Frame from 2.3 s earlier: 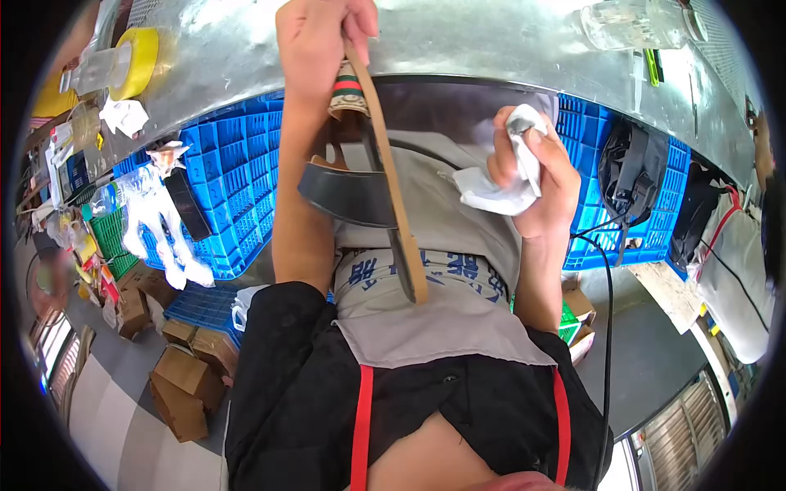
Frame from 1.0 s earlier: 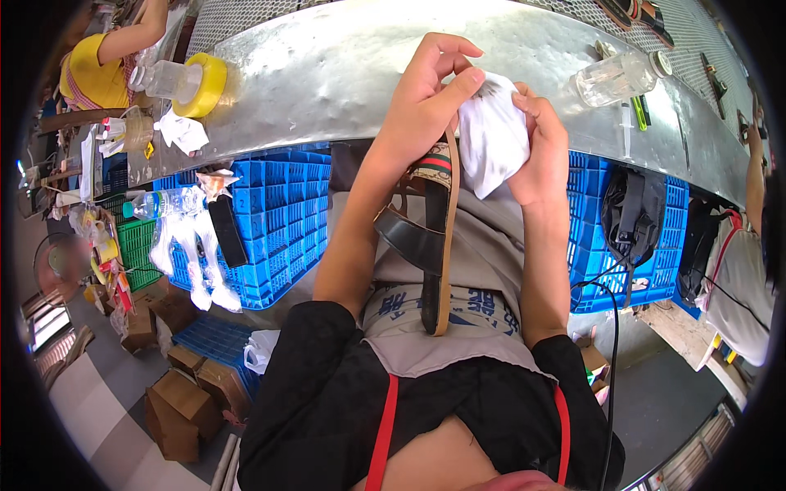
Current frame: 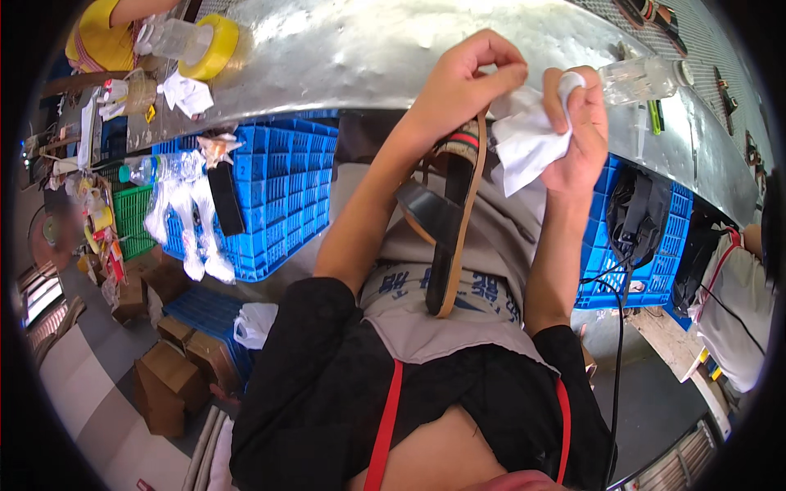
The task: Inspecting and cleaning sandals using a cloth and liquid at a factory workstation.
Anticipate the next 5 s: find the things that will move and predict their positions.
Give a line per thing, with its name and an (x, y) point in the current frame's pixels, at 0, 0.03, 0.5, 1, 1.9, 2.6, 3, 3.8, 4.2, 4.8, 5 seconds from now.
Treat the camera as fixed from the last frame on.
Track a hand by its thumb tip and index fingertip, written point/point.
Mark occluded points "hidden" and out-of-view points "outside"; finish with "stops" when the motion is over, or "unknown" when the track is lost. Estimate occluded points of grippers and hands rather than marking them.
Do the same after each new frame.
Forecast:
black sandal with striped strap and tan sole: (450, 203) (449, 203) (405, 211) (390, 237) (400, 235) (409, 237) (407, 237) (406, 240) (405, 241) (405, 240) (409, 234)
white cleaning cloth: (531, 137) (532, 138) (481, 235) (453, 261) (457, 261) (453, 239) (461, 255) (445, 232) (445, 242) (438, 201) (457, 150)
left hand: (525, 73)/(519, 67) (521, 69)/(516, 63) (383, 63)/(385, 61) (340, 118)/(341, 116) (362, 122)/(364, 122) (376, 123)/(383, 122) (377, 123)/(385, 122) (379, 121)/(388, 119) (370, 123)/(378, 122) (397, 135)/(412, 136) (418, 99)/(439, 100)
right hand: (582, 94)/(568, 90) (586, 102)/(570, 95) (490, 221)/(486, 212) (459, 272)/(454, 257) (470, 295)/(452, 298) (457, 263)/(434, 263) (475, 297)/(463, 306) (451, 252)/(426, 252) (456, 262)/(432, 248) (432, 201)/(430, 186) (452, 155)/(462, 121)

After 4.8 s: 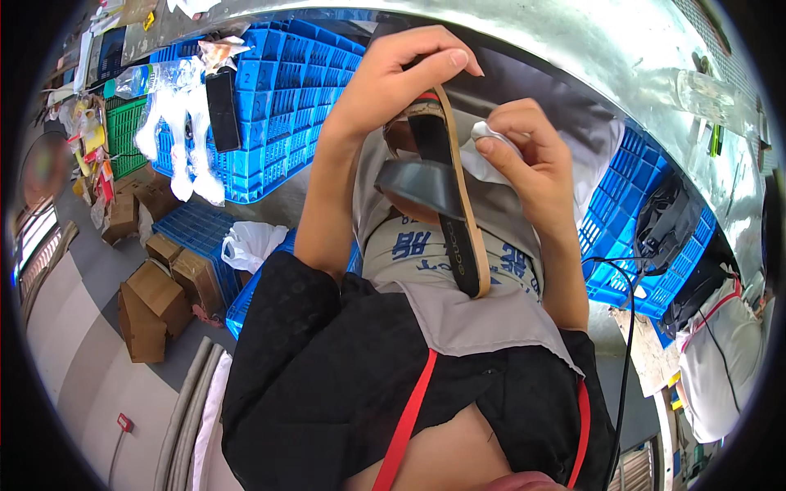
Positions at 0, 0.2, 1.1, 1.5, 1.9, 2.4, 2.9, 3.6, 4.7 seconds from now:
black sandal with striped strap and tan sole: (442, 184) (456, 181) (491, 167) (497, 166) (512, 173) (500, 169) (501, 164) stops
white cleaning cloth: (491, 147) (539, 97) (592, 120) (605, 129) (627, 95) (715, 166) (755, 141) hidden hidden
clear plastic bottle of liquid: (710, 98) (710, 98) (710, 98) (710, 98) (710, 98) (710, 98) (703, 99) (712, 104) (695, 90)
left hand: (460, 57)/(475, 64) (511, 20)/(529, 32) (595, 53)/(591, 53) (592, 60)/(587, 61) (601, 67)/(590, 66) (588, 60)/(591, 59) (587, 59)/(590, 58) (581, 26)/(577, 55) (498, 57)/(523, 78)
right hand: (484, 146)/(486, 127) (529, 100)/(551, 65) (638, 101)/(606, 99) (654, 125)/(626, 90) (674, 72)/(656, 50) (754, 173)/(751, 160) unknown

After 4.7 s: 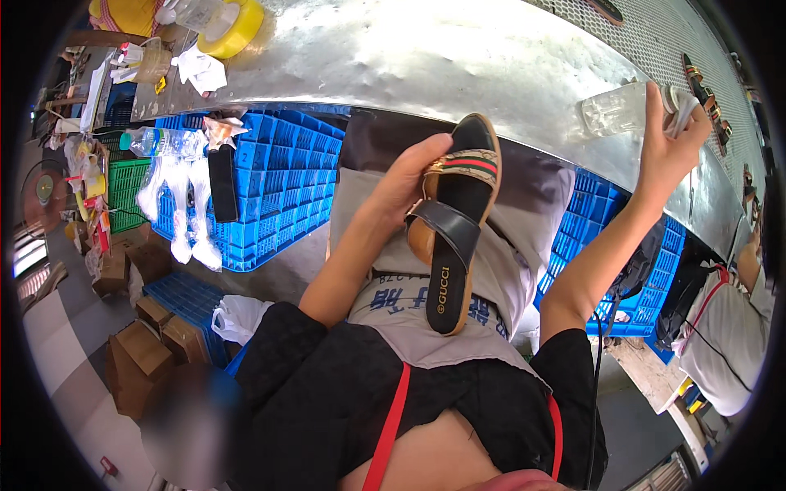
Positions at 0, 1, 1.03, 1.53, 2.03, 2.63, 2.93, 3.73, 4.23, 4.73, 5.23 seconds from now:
black sandal with striped strap and tan sole: (457, 221) (439, 220) (438, 220) (446, 230) (452, 214) (416, 225) (395, 237) (376, 250) (383, 250) (385, 265) (397, 204)
white cleaning cloth: (679, 110) (511, 156) (511, 156) (513, 123) (516, 211) (452, 175) (462, 271) (483, 281) (473, 260) (470, 243) (499, 165)
left hand: (442, 135)/(466, 148) (438, 147)/(453, 107) (442, 142)/(451, 105) (444, 168)/(467, 115) (456, 156)/(466, 118) (386, 147)/(394, 122) (351, 172)/(363, 151) (344, 198)/(336, 178) (339, 194)/(336, 170) (328, 229)/(328, 211) (318, 212)/(334, 211)
right hand: (649, 86)/(682, 105) (479, 198)/(473, 153) (479, 196)/(474, 152) (503, 169)/(483, 112) (486, 230)/(484, 191) (476, 207)/(441, 173) (461, 299)/(438, 277) (481, 316)/(461, 291) (483, 299)/(456, 275) (472, 264)/(459, 237) (496, 186)/(493, 155)

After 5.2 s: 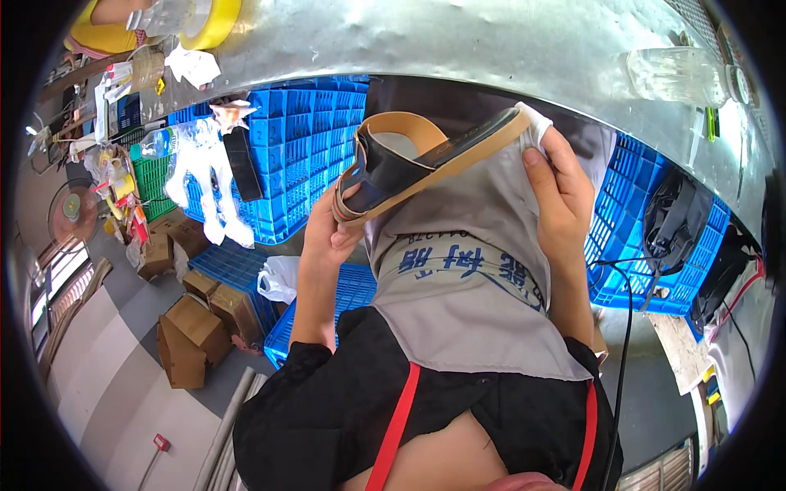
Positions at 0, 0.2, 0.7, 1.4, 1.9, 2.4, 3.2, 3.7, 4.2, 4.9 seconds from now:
black sandal with striped strap and tan sole: (424, 166) (428, 159) (450, 144) (482, 167) (476, 171) (482, 214) (501, 248) (487, 195) outside outside
white cleaning cloth: (532, 129) (543, 121) (557, 106) (544, 118) (525, 103) (557, 149) (541, 208) (541, 169) (550, 201) (538, 193)
left hand: (340, 182)/(356, 179) (344, 180)/(358, 184) (379, 193)/(394, 186) (477, 23)/(487, 22) (490, 2)/(518, 33) (511, 27)/(542, 68) (441, 88)/(550, 82) (523, 85)/(518, 93) unknown
right hand: (529, 155)/(525, 117) (538, 148)/(530, 108) (549, 128)/(557, 96) (541, 137)/(541, 107) (516, 137)/(511, 106) (522, 200)/(513, 148) (519, 231)/(522, 190) (539, 196)/(531, 161) (563, 204)/(556, 176) (550, 193)/(541, 169)

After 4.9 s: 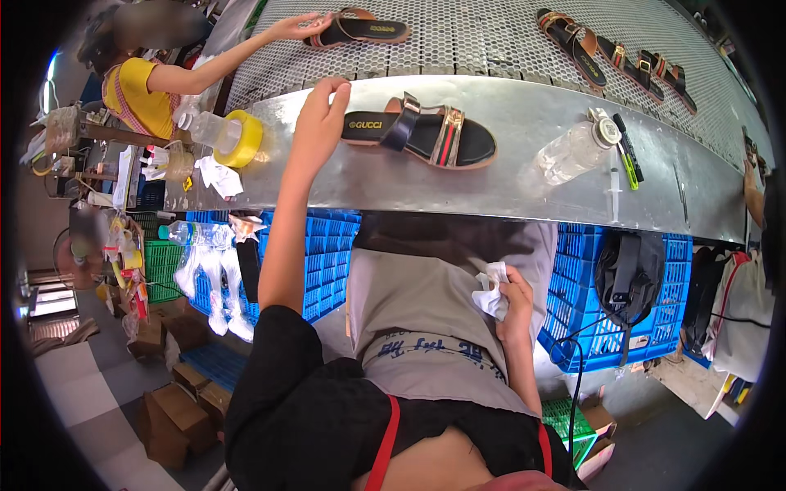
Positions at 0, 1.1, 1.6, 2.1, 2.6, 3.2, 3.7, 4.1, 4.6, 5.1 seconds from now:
black sandal with striped strap and tan sole: (418, 133) (384, 95) (382, 68) (389, 89) (385, 106) (398, 132) (405, 128) (412, 118) (384, 118) (382, 121)
white cleaning cloth: (491, 290) (497, 280) (499, 280) (501, 281) (492, 290) (580, 230) (620, 152) (630, 138) (629, 160) (658, 188)
clear plastic bottle of liquid: (577, 149) (577, 149) (577, 149) (577, 149) (577, 149) (577, 149) (574, 155) (577, 153) (583, 163) (595, 171)
left hand: (351, 93)/(351, 86) (372, 71)/(385, 84) (372, 48)/(369, 49) (374, 64)/(377, 61) (370, 87)/(367, 75) (382, 183)/(380, 169) (393, 179)/(390, 162) (400, 152)/(398, 144) (357, 101)/(375, 106) (355, 99)/(375, 106)
right hand: (501, 287)/(491, 269) (510, 272)/(502, 254) (511, 273)/(503, 256) (515, 274)/(506, 263) (485, 284)/(493, 281) (579, 215)/(586, 204) (588, 138)/(624, 136) (601, 127)/(637, 125) (607, 145)/(638, 150) (645, 165)/(655, 167)

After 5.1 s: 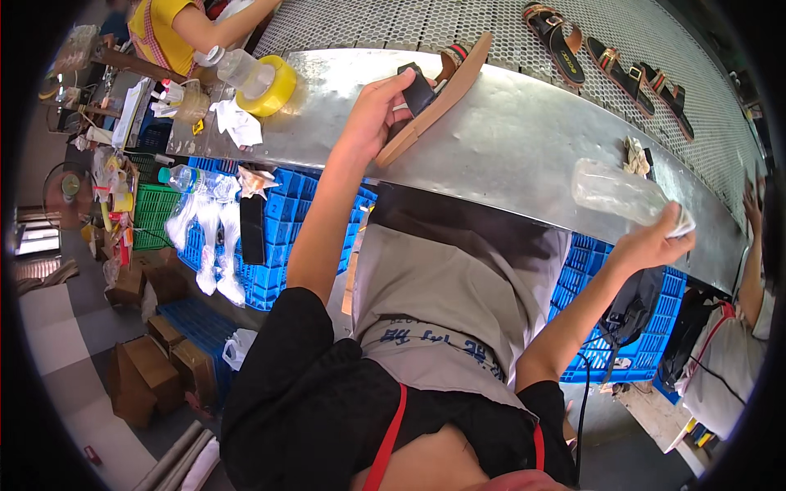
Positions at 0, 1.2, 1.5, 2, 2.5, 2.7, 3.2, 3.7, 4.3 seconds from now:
black sandal with striped strap and tan sole: (432, 98) (450, 132) (447, 131) (453, 129) (452, 132) (451, 128) (452, 130) (426, 70) (467, 0)
white cleaning cloth: (675, 223) (462, 160) (470, 141) (472, 155) (479, 137) (464, 145) (506, 126) (515, 166) (512, 162)
clear plastic bottle of liquid: (621, 194) (611, 176) stops
left hand: (411, 70)/(427, 81) (421, 110)/(433, 121) (423, 110)/(435, 121) (428, 109)/(440, 120) (433, 110)/(445, 124) (431, 107)/(443, 121) (429, 109)/(443, 120) (431, 50)/(428, 63) outside
right hand: (669, 200)/(676, 204) (471, 176)/(445, 158) (484, 168)/(461, 148) (483, 171)/(458, 155) (491, 158)/(466, 142) (487, 167)/(457, 150) (507, 156)/(490, 130) (529, 151)/(524, 139) (522, 153)/(517, 139)

